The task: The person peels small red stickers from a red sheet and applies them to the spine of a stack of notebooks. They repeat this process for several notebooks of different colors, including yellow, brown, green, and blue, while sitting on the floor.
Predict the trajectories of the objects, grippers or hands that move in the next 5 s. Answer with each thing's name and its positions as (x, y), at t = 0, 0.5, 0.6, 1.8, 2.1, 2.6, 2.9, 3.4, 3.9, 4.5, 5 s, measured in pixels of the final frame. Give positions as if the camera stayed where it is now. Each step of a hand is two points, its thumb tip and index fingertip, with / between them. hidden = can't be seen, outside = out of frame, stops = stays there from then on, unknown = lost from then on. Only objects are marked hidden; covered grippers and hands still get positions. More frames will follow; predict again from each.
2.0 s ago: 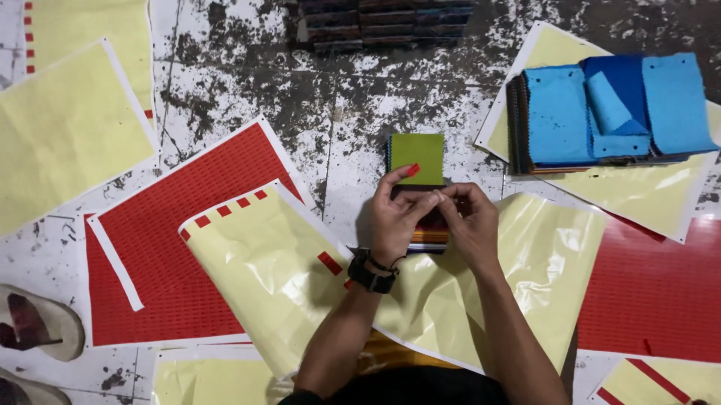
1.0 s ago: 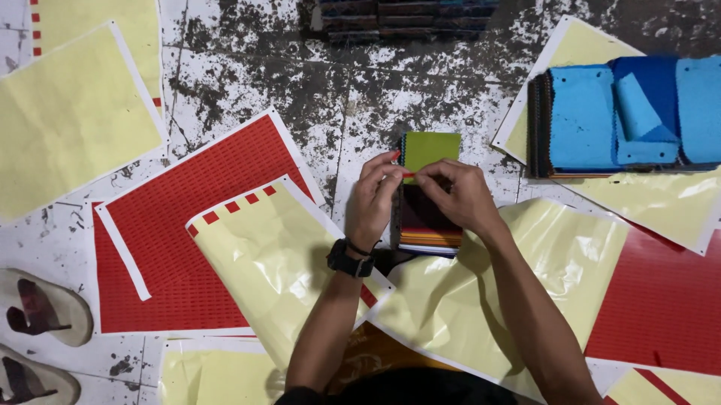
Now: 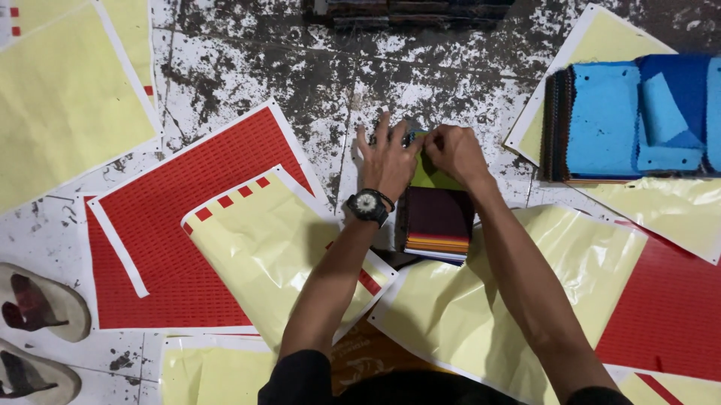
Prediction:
left hand: (409, 148)/(418, 140) (401, 149)/(408, 127) (397, 149)/(403, 126) (403, 147)/(418, 141) (406, 150)/(421, 142) (393, 147)/(400, 130) (411, 150)/(420, 128) (397, 150)/(410, 136) (409, 149)/(421, 144) (396, 144)/(408, 131) (416, 133)/(424, 122)
right hand: (428, 147)/(427, 144) (442, 137)/(443, 139) (441, 143)/(444, 142) (427, 144)/(428, 146) (440, 143)/(436, 131) (443, 159)/(449, 154) (439, 165)/(435, 158) (438, 147)/(434, 145) (435, 149)/(440, 138) (446, 150)/(452, 151) (438, 167)/(436, 158)

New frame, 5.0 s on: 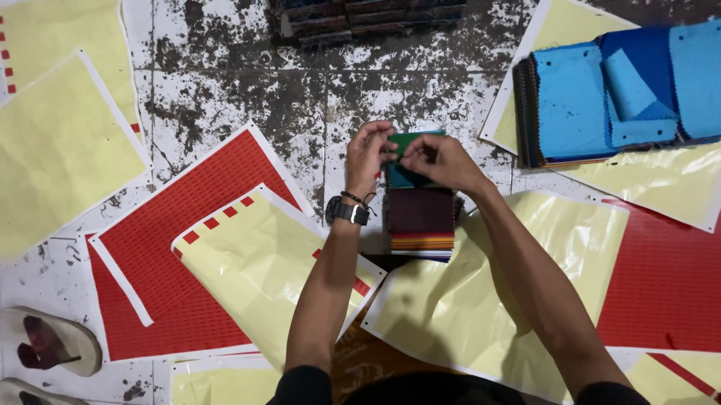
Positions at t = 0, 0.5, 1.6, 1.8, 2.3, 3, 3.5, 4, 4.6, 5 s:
small red sticker: (377, 177) (393, 165) (394, 147) (394, 144) hidden hidden hidden hidden hidden hidden
left hand: (382, 136)/(388, 125) (377, 129)/(380, 119) (391, 144)/(381, 129) (378, 145)/(374, 131) (396, 158)/(406, 153) (401, 168)/(404, 163) (386, 175)/(389, 161) (266, 296)/(265, 279) (264, 332)/(225, 313) (249, 354)/(218, 339)
right hand: (406, 167)/(404, 158) (401, 166)/(400, 169) (417, 142)/(414, 139) (418, 137)/(421, 141) (424, 180)/(422, 171) (425, 183)/(420, 170) (426, 183)/(424, 164) (358, 308)/(348, 288) (325, 353)/(304, 332) (316, 367)/(311, 325)

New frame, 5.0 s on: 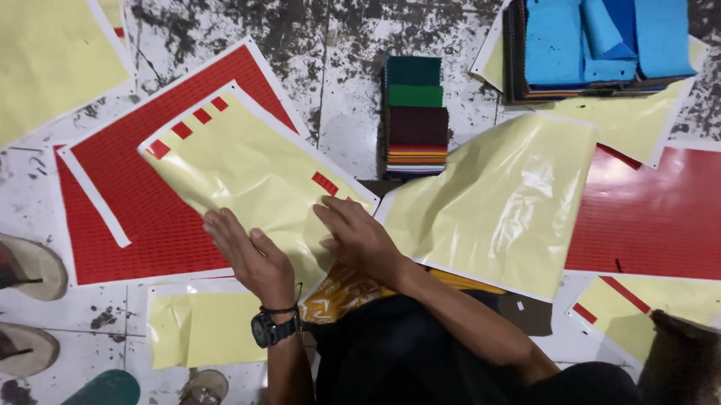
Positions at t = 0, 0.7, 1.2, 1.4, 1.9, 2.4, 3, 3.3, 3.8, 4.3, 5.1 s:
yellow backing sheet with a few red stickers: (261, 186) (252, 201) (266, 198) (274, 192) (272, 190) (275, 197) (278, 195) (289, 200) (300, 204) (303, 198) (307, 198)
left hand: (254, 227)/(225, 206) (293, 228)/(260, 203) (269, 226)/(237, 205) (274, 225)/(241, 199) (293, 224)/(270, 193) (312, 219)/(287, 184) (311, 216)/(287, 184) (258, 213)/(236, 194) (230, 194)/(164, 165) (253, 197)/(177, 172) (223, 204)/(173, 187)
right hand: (320, 241)/(315, 207) (325, 219)/(308, 193) (334, 160)/(314, 142) (328, 162)/(313, 145) (273, 197)/(275, 168) (296, 187)/(286, 164) (302, 185)/(293, 163) (308, 184)/(300, 168) (292, 148)/(277, 130) (242, 163)/(238, 122) (209, 190)/(219, 166)

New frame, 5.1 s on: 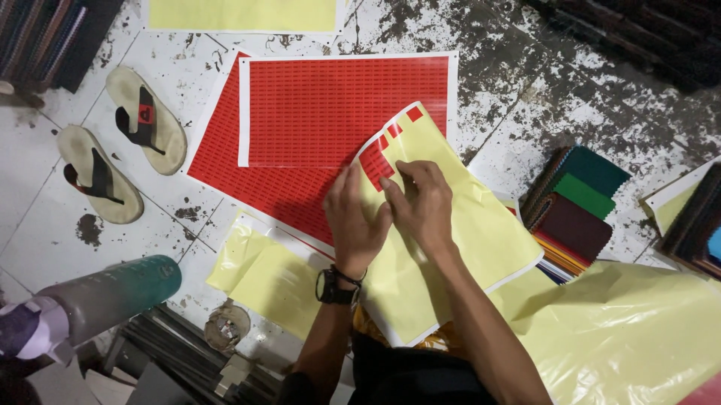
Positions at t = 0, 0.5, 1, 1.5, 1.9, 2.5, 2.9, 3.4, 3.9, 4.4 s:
left hand: (389, 206)/(358, 166) (388, 204)/(364, 175) (382, 205)/(365, 177) (389, 201)/(367, 173) (386, 200)/(367, 171) (398, 212)/(396, 184) (401, 221)/(403, 191) (400, 223)/(403, 195) (399, 223)/(403, 194) (326, 209)/(305, 196)
right hand: (379, 184)/(398, 166) (385, 181)/(397, 167) (385, 182)/(399, 172) (396, 187)/(400, 167) stops

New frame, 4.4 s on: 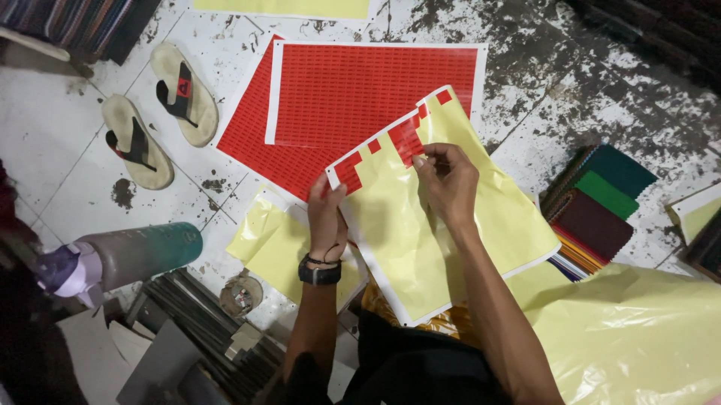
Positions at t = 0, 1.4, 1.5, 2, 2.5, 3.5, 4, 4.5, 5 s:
yellow backing sheet with a few red stickers: (437, 208) (428, 208) (424, 209) (377, 192) (335, 208) (295, 218) (284, 218) stops
red sticker sheet with white border: (375, 96) (375, 96) (375, 96) (375, 96) (375, 96) (375, 96) (374, 102) (376, 95) (410, 78)
left hand: (346, 184)/(327, 172) (331, 196)/(342, 192) (327, 188)/(334, 180) (276, 158)/(268, 147) (214, 222)/(205, 210) (272, 222)/(248, 211) (483, 157)/(474, 140) (466, 137)/(445, 144) (467, 129)/(448, 134)
right hand: (416, 161)/(425, 152) (415, 161)/(424, 155) (419, 160)/(427, 150) (487, 157)/(495, 139) (447, 165)/(452, 153) (469, 162)/(473, 144) (484, 79)/(489, 42) (483, 69)/(492, 61) (521, 38)/(530, 40)

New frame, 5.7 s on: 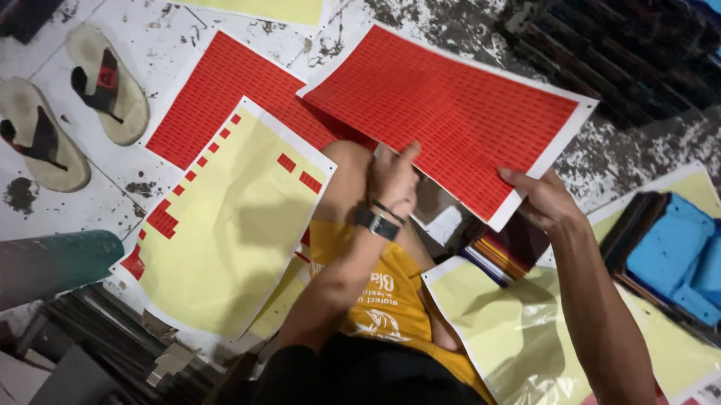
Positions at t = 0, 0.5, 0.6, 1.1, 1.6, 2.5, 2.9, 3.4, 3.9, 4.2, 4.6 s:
red sticker sheet with white border: (448, 118) (489, 123) (467, 129) (349, 150) (335, 170) (388, 145) (377, 150) (378, 144) (375, 146) (376, 147) (382, 146)
left hand: (412, 147)/(406, 143) (359, 110)/(336, 80) (334, 114)/(312, 83) (252, 168)/(213, 146) (316, 212)/(304, 184) (333, 157)/(333, 127) (356, 251)/(337, 265) (366, 241)/(366, 229) (372, 252)/(372, 229) (368, 258)/(369, 238) (375, 254)/(378, 254)
right hand: (501, 174)/(511, 155) (531, 219)/(558, 253) (520, 227)/(516, 224) (443, 235)/(442, 203) (456, 235)/(447, 213) (392, 256)/(379, 243) (389, 234)/(380, 223) (371, 252)/(383, 234) (374, 253)/(383, 242) (381, 247)/(384, 246) (378, 245)/(381, 243)

